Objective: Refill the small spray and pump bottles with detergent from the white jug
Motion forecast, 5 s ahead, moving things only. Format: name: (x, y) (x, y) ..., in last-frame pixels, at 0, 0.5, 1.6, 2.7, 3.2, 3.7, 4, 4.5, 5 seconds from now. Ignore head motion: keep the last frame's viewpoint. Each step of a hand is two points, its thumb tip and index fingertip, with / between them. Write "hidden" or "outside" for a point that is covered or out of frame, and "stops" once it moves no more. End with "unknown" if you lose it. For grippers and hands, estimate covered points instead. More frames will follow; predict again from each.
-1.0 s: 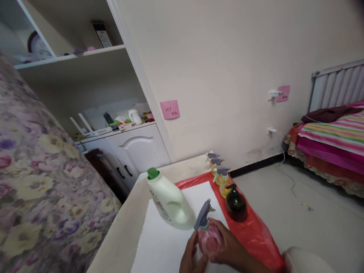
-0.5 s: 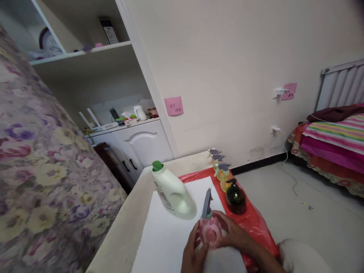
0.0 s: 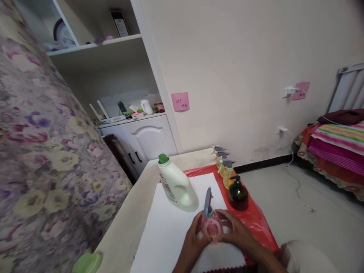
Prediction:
pink spray bottle with gray trigger: (212, 224) (210, 224) (216, 223) (250, 219) (251, 217) (250, 216) stops
left hand: (213, 236)/(206, 211) (214, 236)/(201, 217) (213, 241)/(207, 224) (203, 236)/(201, 223) stops
right hand: (217, 241)/(214, 210) (217, 230)/(212, 206) (212, 236)/(213, 210) (250, 231)/(251, 203) (253, 230)/(251, 202) (252, 229)/(250, 202) (252, 230)/(249, 202) (256, 231)/(250, 202) (255, 229)/(249, 201)

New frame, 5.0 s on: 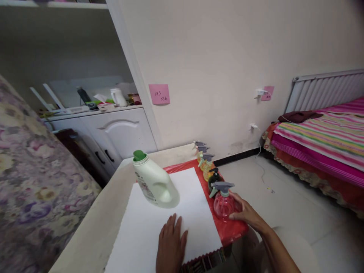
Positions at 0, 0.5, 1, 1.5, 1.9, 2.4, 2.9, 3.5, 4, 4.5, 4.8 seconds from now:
left hand: (183, 231)/(181, 218) (183, 231)/(181, 218) (182, 231)/(181, 219) (181, 229)/(180, 218) (180, 228)/(180, 216) (180, 229)/(181, 214) (183, 235)/(182, 220) (143, 239)/(138, 226) (144, 238)/(137, 226) (158, 242)/(155, 227) (160, 245)/(156, 228)
right hand: (230, 216)/(226, 192) (228, 216)/(230, 189) (221, 213)/(230, 193) (221, 214)/(230, 193) (220, 213)/(227, 192) (220, 215)/(228, 193) (232, 225)/(236, 213) (180, 220)/(179, 216) (180, 222)/(178, 219) (177, 236)/(170, 229) (173, 241)/(166, 236)

